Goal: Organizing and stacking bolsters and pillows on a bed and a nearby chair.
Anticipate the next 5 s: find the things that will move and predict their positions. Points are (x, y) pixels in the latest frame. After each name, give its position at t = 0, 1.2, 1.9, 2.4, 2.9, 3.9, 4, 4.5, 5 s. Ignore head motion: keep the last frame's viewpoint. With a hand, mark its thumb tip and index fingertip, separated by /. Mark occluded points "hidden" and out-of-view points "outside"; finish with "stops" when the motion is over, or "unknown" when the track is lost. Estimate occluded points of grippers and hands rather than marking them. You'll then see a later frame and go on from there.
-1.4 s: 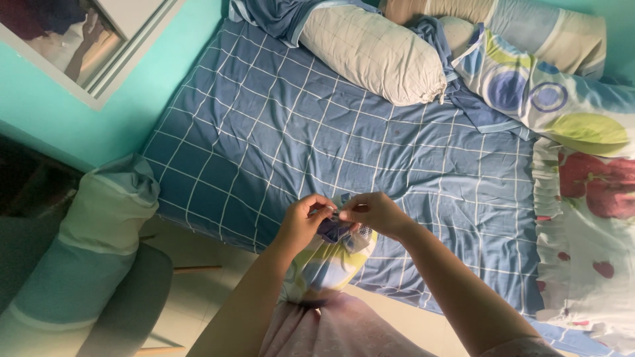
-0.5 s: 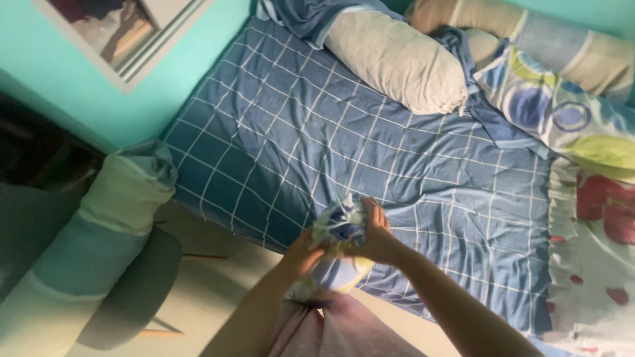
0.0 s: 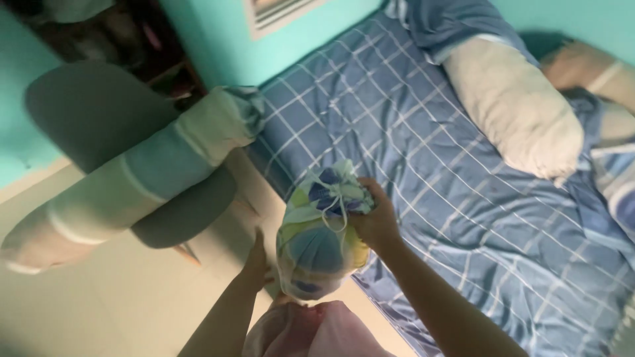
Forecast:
circle-patterned bolster: (319, 236) (84, 191) (130, 195) stops
beige, green and blue striped bolster: (134, 178) (134, 178) (134, 178) (106, 207) (105, 209) (103, 214) (111, 218) (122, 212) (115, 209)
left hand: (257, 231)/(277, 241) (66, 206)/(47, 202) (105, 256)/(109, 257) (72, 251)/(83, 252) (89, 249)/(115, 255) (84, 260)/(101, 266) (97, 262)/(113, 268) (116, 266)/(133, 271) (111, 277)/(130, 271)
right hand: (339, 212)/(354, 187) (187, 142)/(202, 122) (210, 174)/(225, 181) (206, 167)/(211, 170) (207, 172)/(213, 175) (226, 170)/(230, 176) (222, 178)/(227, 186) (223, 175)/(234, 179) (207, 184)/(238, 178)

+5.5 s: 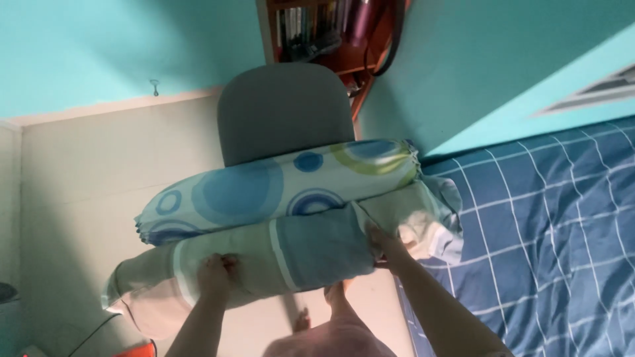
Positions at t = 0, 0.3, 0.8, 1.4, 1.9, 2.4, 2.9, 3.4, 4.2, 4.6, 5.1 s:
circle-patterned bolster: (281, 186) (281, 186) (281, 186) (281, 186) (258, 169) (257, 169) (253, 169) (251, 164) (245, 156) (238, 143) (238, 143)
beige, green and blue striped bolster: (288, 255) (290, 259) (255, 231) (243, 218) (232, 190) (232, 190) (232, 190) (232, 190) (232, 190) (259, 208) (254, 237)
left hand: (223, 262)/(224, 262) (222, 264)/(237, 269) (198, 237)/(209, 250) (254, 224)/(239, 185) (239, 191)/(238, 181) (235, 196)/(240, 179) (234, 190)/(238, 176) (236, 187)/(238, 173) (230, 192)/(219, 186) (236, 200)/(224, 198) (234, 275)/(241, 281)
right hand: (373, 226)/(374, 234) (369, 226)/(374, 227) (364, 210)/(383, 210) (335, 205)/(356, 170) (333, 151)/(366, 153) (319, 122)/(340, 114) (314, 117)/(334, 112) (298, 144)/(317, 124) (271, 209)/(283, 175) (277, 211)/(275, 209) (289, 226)/(278, 224)

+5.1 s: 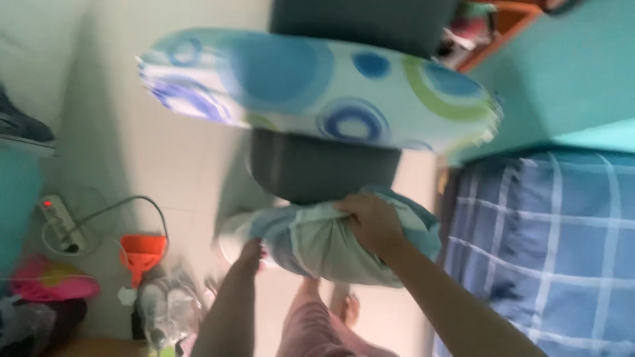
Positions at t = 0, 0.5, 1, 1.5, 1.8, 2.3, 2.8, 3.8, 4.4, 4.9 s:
beige, green and blue striped bolster: (329, 241) (321, 193) (306, 157) (300, 173) (306, 173) (305, 168) (319, 47) stops
left hand: (259, 233)/(264, 242) (296, 179)/(292, 177) (328, 189)/(333, 155) (260, 178)/(269, 160) (286, 177)/(282, 153) (273, 183)/(257, 131) (281, 188)/(263, 136) outside outside outside
right hand: (352, 216)/(339, 208) (484, 171)/(473, 159) (385, 190)/(428, 143) (407, 191)/(406, 164) (411, 194)/(420, 161) (401, 208)/(431, 154) (414, 229)/(458, 178) outside unknown

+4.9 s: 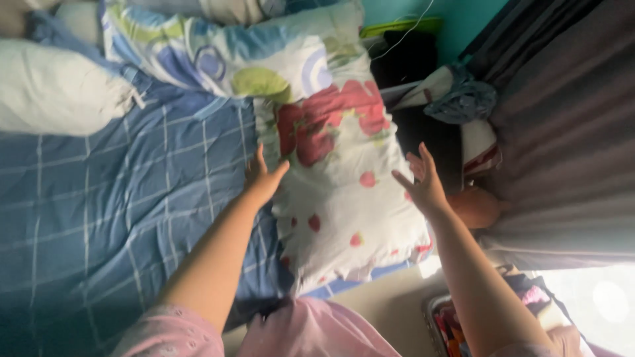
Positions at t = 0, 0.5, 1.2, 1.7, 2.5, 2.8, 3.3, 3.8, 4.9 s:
strawberry-print ruffled pillows: (339, 164) (344, 149) (318, 177) (328, 201) (274, 241) (174, 338) outside outside outside
left hand: (288, 165)/(259, 143) (325, 162)/(289, 157) (254, 186)/(246, 173) (280, 277)/(269, 322) outside outside outside outside outside
right hand: (396, 174)/(424, 144) (389, 140)/(416, 127) (330, 197)/(319, 212) (384, 115)/(388, 134) (330, 131)/(322, 146) (204, 191)/(203, 202) outside outside outside

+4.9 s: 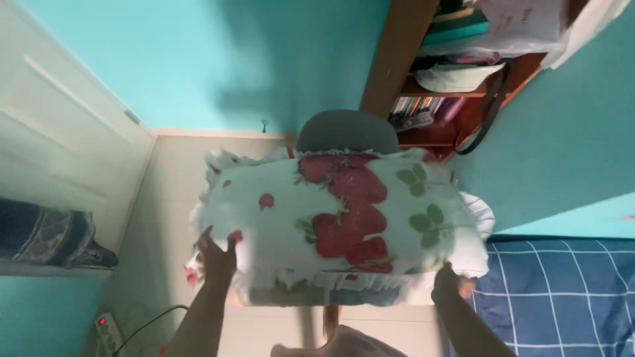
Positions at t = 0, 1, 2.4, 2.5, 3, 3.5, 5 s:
strawberry-print ruffled pillows: (337, 220) (458, 206) stops
left hand: (235, 234)/(208, 225) (263, 217)/(235, 204) outside outside outside outside outside
right hand: (437, 251)/(455, 262) (473, 249)/(508, 248) outside outside outside unknown

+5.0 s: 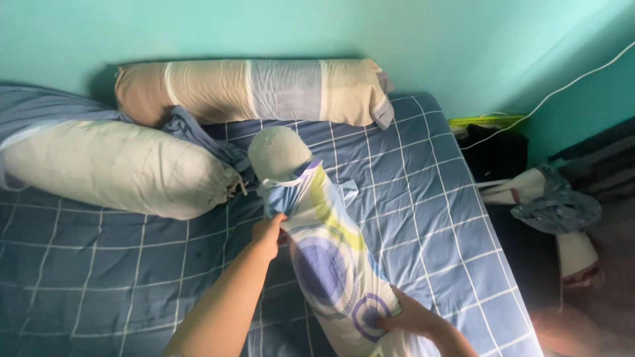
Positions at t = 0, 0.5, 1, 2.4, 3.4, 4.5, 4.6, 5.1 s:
circle-patterned bolster with loose cover: (327, 253) outside hidden outside outside hidden hidden hidden
left hand: (284, 215)/(282, 220) (218, 267)/(228, 258) outside/(94, 350) outside outside outside outside outside
right hand: (380, 326)/(374, 290) (357, 239)/(346, 212) outside/(127, 349) outside outside outside outside outside

